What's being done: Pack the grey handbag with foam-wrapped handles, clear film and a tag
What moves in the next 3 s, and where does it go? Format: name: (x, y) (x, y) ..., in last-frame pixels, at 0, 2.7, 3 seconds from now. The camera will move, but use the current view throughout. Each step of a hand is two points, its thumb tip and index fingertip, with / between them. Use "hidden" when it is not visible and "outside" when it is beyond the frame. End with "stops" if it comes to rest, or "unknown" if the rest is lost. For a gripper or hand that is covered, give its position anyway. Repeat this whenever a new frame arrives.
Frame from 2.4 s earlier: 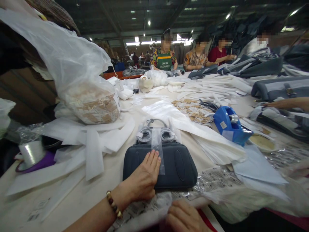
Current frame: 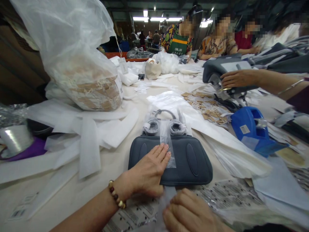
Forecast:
grey handbag with foam-wrapped handles: (170, 158) hidden (165, 154)
right hand: (173, 214)/(165, 220) (287, 154)/(280, 162) (283, 165)/(279, 165)

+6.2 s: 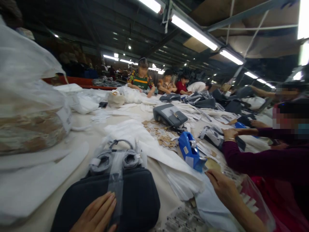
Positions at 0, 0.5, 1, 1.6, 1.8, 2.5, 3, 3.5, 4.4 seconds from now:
grey handbag with foam-wrapped handles: (110, 198) (110, 207) (112, 205) (112, 202) (114, 203) (117, 200) (113, 204) (109, 208) (111, 201)
clear film strip: (116, 184) (118, 186) (120, 192) (115, 180) (114, 194) (111, 197) stops
left hand: (113, 217)/(120, 200) (116, 224)/(120, 203) (118, 223)/(120, 203) (116, 229)/(113, 225) (95, 227)/(97, 220) (81, 184)/(78, 174) unknown
right hand: (209, 174)/(208, 176) (125, 187)/(126, 191) (121, 184)/(122, 182) (119, 202)/(109, 202) outside (152, 188)/(156, 173) unknown

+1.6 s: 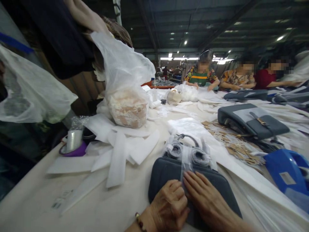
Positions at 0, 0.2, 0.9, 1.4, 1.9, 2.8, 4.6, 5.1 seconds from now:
grey handbag with foam-wrapped handles: (191, 187) (195, 189) (192, 188) (188, 189) (183, 190) (186, 186) hidden hidden
clear film strip: (186, 169) (189, 181) stops
left hand: (191, 211)/(187, 206) (180, 199)/(179, 193) (165, 160)/(158, 151) unknown
right hand: (194, 191)/(184, 185) (200, 222)/(190, 215) (229, 198)/(228, 184) unknown

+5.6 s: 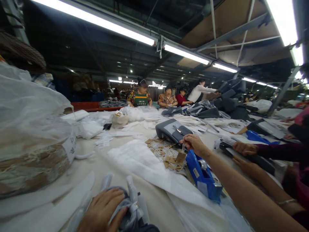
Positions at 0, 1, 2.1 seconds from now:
grey handbag with foam-wrapped handles: (128, 220) (121, 188) (121, 188)
brown paper tag with string: (181, 157) (189, 159) (154, 197)
left hand: (125, 201)/(129, 193) (183, 139)/(183, 143) (143, 156)/(145, 157)
right hand: (184, 139)/(185, 139) (191, 142)/(190, 141) (149, 169)/(153, 175)

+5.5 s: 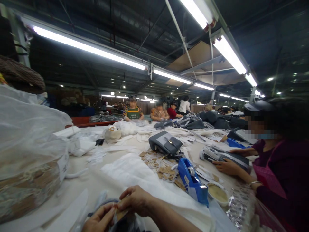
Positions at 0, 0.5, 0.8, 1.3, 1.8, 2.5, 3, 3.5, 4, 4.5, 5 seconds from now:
grey handbag with foam-wrapped handles: (123, 224) (123, 224) (123, 224) outside outside outside outside outside outside outside outside
brown paper tag with string: (122, 213) (120, 211) (121, 210) (123, 209) (114, 228) (113, 185) hidden hidden hidden hidden hidden
white foam strip: (72, 213) (72, 213) (72, 213) (72, 213) (72, 213) (72, 213) (72, 213) (58, 225) (167, 216) outside outside
right hand: (118, 212)/(121, 199) (117, 210)/(119, 197) (118, 209)/(118, 201) (120, 203)/(116, 197) (123, 203)/(110, 204) (109, 185)/(113, 190) (125, 182)/(131, 187) (147, 188)/(147, 188) (167, 223)/(168, 219) outside outside/(180, 223)

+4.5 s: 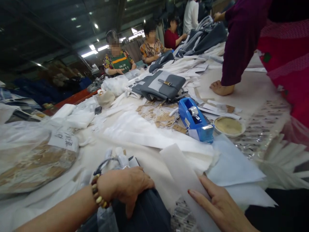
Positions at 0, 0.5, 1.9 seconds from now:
grey handbag with foam-wrapped handles: (134, 205) (125, 209) outside
white foam strip: (186, 184) (175, 180) (152, 215)
right hand: (190, 189)/(193, 193) (177, 185)/(176, 165) outside

